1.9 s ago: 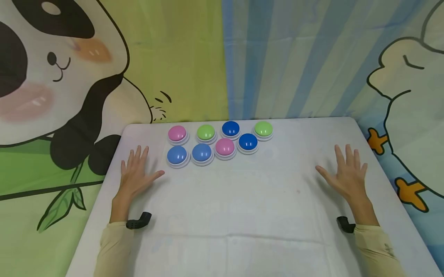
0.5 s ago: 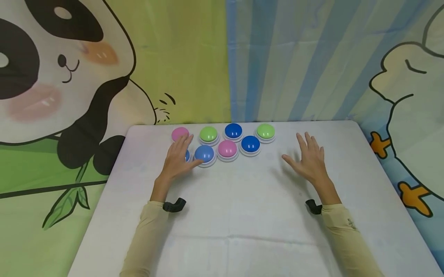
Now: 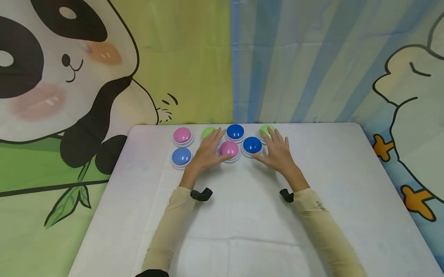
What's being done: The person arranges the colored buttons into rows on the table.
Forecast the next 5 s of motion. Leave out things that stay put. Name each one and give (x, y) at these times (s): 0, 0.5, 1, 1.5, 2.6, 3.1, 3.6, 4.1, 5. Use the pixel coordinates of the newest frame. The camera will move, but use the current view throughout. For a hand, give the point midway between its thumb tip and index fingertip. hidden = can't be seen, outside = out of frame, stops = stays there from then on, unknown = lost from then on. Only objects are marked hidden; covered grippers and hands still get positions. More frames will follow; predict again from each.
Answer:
pink button: (229, 150) (229, 151) (230, 152) (230, 151) (233, 157) (234, 165) (234, 175) (222, 181) (209, 186)
left hand: (227, 143) (231, 150) (231, 152) (232, 151) (234, 158) (234, 166) (234, 178) (224, 183) (209, 188)
right hand: (255, 144) (231, 153) (230, 152) (230, 151) (234, 159) (234, 167) (234, 178) (223, 183) (209, 189)

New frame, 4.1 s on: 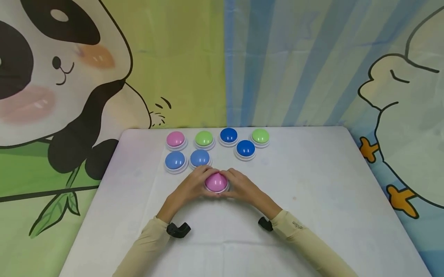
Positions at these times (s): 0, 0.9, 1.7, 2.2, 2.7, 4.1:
pink button: (216, 183) (203, 189) (203, 192) stops
left hand: (218, 185) (204, 191) (203, 195) (203, 195) (203, 194) (196, 156)
right hand: (217, 186) (203, 191) (203, 194) (204, 194) (204, 194) (206, 158)

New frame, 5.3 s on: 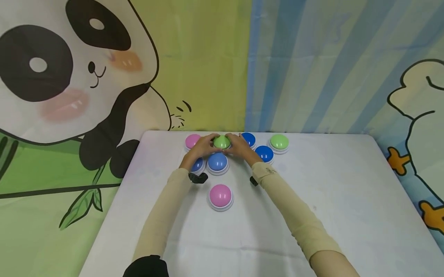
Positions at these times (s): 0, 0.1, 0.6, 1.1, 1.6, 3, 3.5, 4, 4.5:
green button: (221, 142) (222, 142) (222, 136) (231, 141) (244, 150) (271, 161) (271, 163) (269, 174) (270, 183)
left hand: (219, 142) (219, 142) (218, 135) (227, 141) (239, 148) (269, 162) (269, 164) (266, 175) (266, 185)
right hand: (222, 144) (222, 142) (223, 136) (232, 142) (245, 151) (274, 163) (274, 166) (271, 177) (272, 186)

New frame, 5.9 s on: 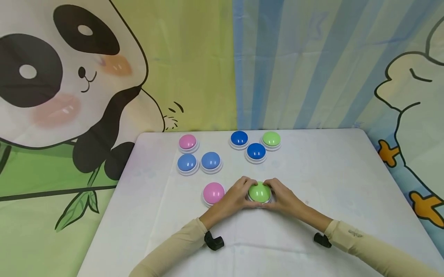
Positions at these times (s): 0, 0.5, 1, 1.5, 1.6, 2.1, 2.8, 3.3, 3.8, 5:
left hand: (259, 196) (258, 196) (259, 194) (256, 191) (255, 190) (247, 181) (222, 163) (207, 156) (210, 161) (212, 161)
right hand: (260, 197) (260, 197) (261, 197) (260, 196) (260, 196) (251, 189) (224, 170) (214, 161) (210, 161) (215, 159)

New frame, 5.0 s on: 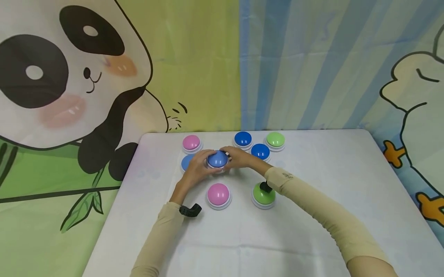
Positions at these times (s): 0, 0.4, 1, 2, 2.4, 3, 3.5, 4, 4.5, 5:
light blue button: (218, 160) (220, 160) (223, 164) (239, 166) (247, 166) (261, 169) (274, 171) (290, 173) (303, 175) (310, 181)
left hand: (217, 162) (219, 163) (223, 167) (238, 169) (246, 169) (259, 170) (272, 173) (292, 175) (304, 177) (311, 184)
right hand: (219, 160) (222, 160) (225, 164) (242, 166) (250, 166) (263, 169) (276, 172) (295, 175) (308, 177) (314, 184)

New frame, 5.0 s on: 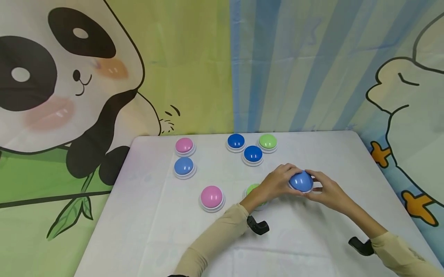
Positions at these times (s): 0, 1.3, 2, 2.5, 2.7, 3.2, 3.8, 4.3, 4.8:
light blue button: (301, 182) (310, 198) stops
left hand: (302, 184) (312, 200) (311, 201) (311, 200) (311, 199) (313, 199) (303, 189) (292, 181) (264, 157)
right hand: (305, 184) (313, 200) (314, 201) (312, 201) (312, 200) (316, 201) (309, 196) (297, 186) (270, 162)

